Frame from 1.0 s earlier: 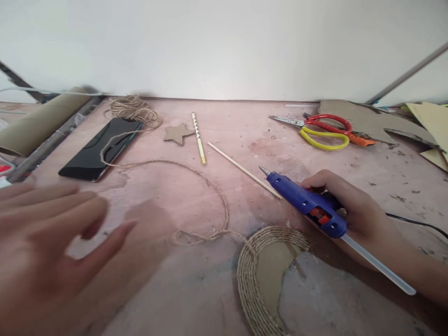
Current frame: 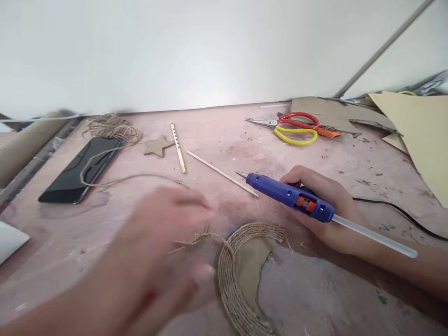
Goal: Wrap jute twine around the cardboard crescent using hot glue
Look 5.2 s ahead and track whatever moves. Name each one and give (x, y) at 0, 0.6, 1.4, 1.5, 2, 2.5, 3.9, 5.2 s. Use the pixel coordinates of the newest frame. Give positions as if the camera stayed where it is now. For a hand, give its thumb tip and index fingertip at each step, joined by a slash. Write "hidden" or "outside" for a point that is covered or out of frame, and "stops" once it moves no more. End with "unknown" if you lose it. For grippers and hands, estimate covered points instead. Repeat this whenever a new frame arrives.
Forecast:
blue hot glue gun: (293, 197) (330, 225) (303, 247) (303, 246) (302, 243) (302, 241) (315, 238) hidden
twine-covered cardboard crescent: (242, 272) (236, 258) (233, 262) (232, 262) (234, 263) (234, 263) (235, 258) (239, 254)
left hand: (184, 273)/(192, 231) (230, 246)/(230, 246) (229, 247)/(208, 270) (228, 246)/(207, 271) (218, 248)/(208, 274) (220, 246)/(210, 272) (216, 246)/(210, 274) (212, 260)/(209, 280)
right hand: (282, 203)/(281, 194) (296, 227)/(299, 224) (297, 256)/(285, 236) (303, 258)/(286, 236) (292, 250)/(290, 236) (293, 247)/(292, 233) (295, 240)/(300, 235) unknown

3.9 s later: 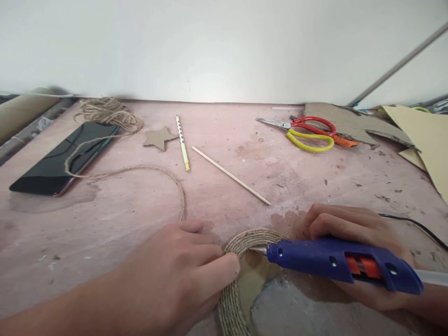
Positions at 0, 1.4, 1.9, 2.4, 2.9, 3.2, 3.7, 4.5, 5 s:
blue hot glue gun: (339, 260) hidden (306, 177) stops
twine-covered cardboard crescent: (243, 277) (248, 272) (268, 282) (260, 300) (265, 305) (264, 302) (269, 312) (251, 288) (245, 303)
thin wooden stick: (231, 175) (231, 175) (231, 175) (231, 175) (231, 175) (231, 175) (231, 175) (248, 159) (357, 283)
jute twine: (133, 167) (133, 167) (133, 167) (129, 172) (159, 170) (125, 163) (124, 153) (140, 154) (132, 154)
left hand: (223, 261)/(215, 297) (217, 280)/(215, 309) (230, 276)/(257, 277) (188, 228)/(180, 231) (145, 166)/(133, 172) (172, 215)/(178, 209) (138, 139)/(93, 163) (229, 297)/(224, 299) (220, 300)/(231, 315)

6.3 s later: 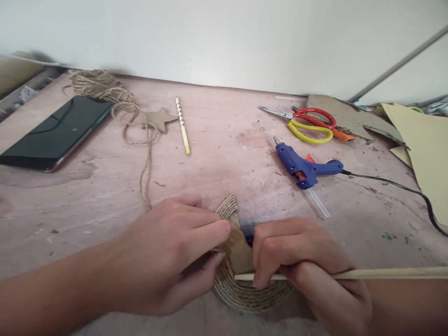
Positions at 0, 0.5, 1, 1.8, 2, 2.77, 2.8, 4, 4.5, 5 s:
thin wooden stick: (339, 274) (335, 273) (332, 277) (325, 296) (329, 285) (330, 289) (330, 290) (352, 286) (352, 284) (351, 274)
left hand: (218, 247)/(206, 268) (220, 246)/(206, 266) (220, 245)/(211, 264) (221, 241)/(215, 262) (221, 239)/(218, 259) (221, 233)/(221, 252) (222, 234)/(221, 252) (216, 233)/(222, 252) (220, 233)/(215, 252) (219, 235)/(205, 259)
right hand: (275, 266)/(276, 313) (272, 265)/(272, 308) (269, 264)/(271, 307) (265, 271)/(270, 307) (269, 261)/(270, 301) (263, 255)/(260, 296) (262, 259)/(261, 299) (261, 263)/(270, 302) (265, 259)/(267, 305) (265, 266)/(274, 311)

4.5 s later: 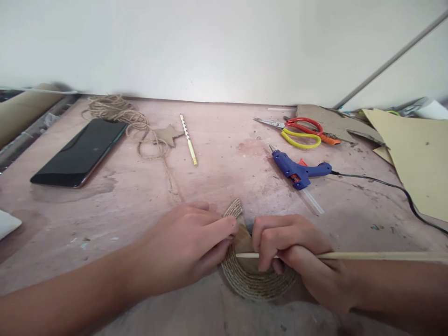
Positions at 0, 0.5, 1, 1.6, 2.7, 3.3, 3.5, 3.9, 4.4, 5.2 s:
twine-covered cardboard crescent: (244, 261) (246, 259) (246, 259) (246, 259) (247, 260) (249, 240) stops
thin wooden stick: (336, 256) (334, 249) (332, 251) (335, 253) (329, 270) (333, 213) (333, 224) (331, 227) (339, 228) (330, 220)
left hand: (230, 231)/(228, 249) (230, 232)/(219, 255) (233, 234)/(219, 256) (233, 233)/(219, 256) (218, 243)/(221, 248) (238, 249)/(228, 245) (239, 250)/(229, 245) (239, 249)/(223, 250) (235, 249)/(225, 249) (235, 248)/(224, 251)
right hand: (271, 250)/(276, 287) (272, 256)/(282, 290) (272, 253)/(278, 286) (272, 254)/(280, 286) (281, 255)/(280, 259) (272, 238)/(272, 256) (272, 244)/(274, 262) (262, 249)/(269, 264) (275, 244)/(273, 262) (260, 249)/(268, 267)

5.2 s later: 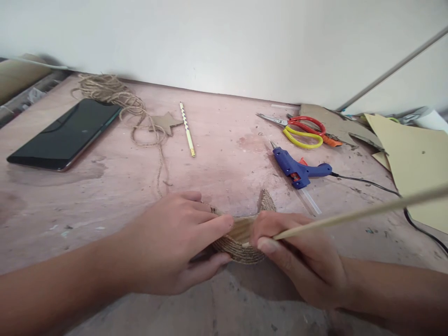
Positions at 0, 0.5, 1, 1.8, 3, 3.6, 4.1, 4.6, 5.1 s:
blue hot glue gun: (297, 169) (297, 169) (297, 169) (297, 169) (297, 169) (297, 169) (295, 172) (332, 232) (317, 269)
twine-covered cardboard crescent: (244, 239) (243, 238) (242, 238) (242, 240) (246, 240) (251, 255) (227, 279) (232, 265) (231, 269)
thin wooden stick: (333, 220) (333, 233) (332, 231) (328, 219) (340, 211) (272, 161) (222, 140) stops
left hand: (228, 245)/(217, 248) (225, 244)/(216, 247) (225, 244)/(216, 247) (227, 245)/(217, 245) (224, 243)/(218, 245) (221, 230)/(217, 237) (215, 256)/(246, 249) (229, 251)/(235, 252) (228, 247)/(232, 258)
right hand: (256, 247)/(263, 267) (251, 249)/(258, 266) (252, 249)/(258, 267) (249, 242)/(252, 259) (246, 237)/(247, 259) (260, 199)/(276, 223) (311, 180)/(297, 167) (304, 228)/(304, 221) (293, 247)/(296, 254)

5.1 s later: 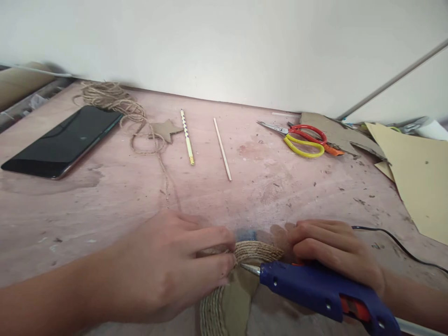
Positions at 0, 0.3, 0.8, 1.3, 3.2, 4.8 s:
blue hot glue gun: (322, 290) (321, 290) (321, 290) (322, 288) (322, 218) (296, 170)
twine-covered cardboard crescent: (230, 289) (229, 291) (229, 291) (230, 291) (233, 287) (259, 293)
thin wooden stick: (222, 148) (222, 148) (222, 148) (222, 148) (222, 148) (356, 309)
left hand: (226, 265)/(230, 276) (225, 264)/(232, 276) (228, 269)/(235, 274) (227, 269)/(231, 275) (223, 268)/(221, 277) (237, 307)/(234, 309)
right hand: (295, 265)/(299, 273) (293, 264)/(298, 274) (296, 260)/(305, 273) (319, 272)/(308, 271) (319, 219)/(310, 203) (326, 283)/(273, 288)

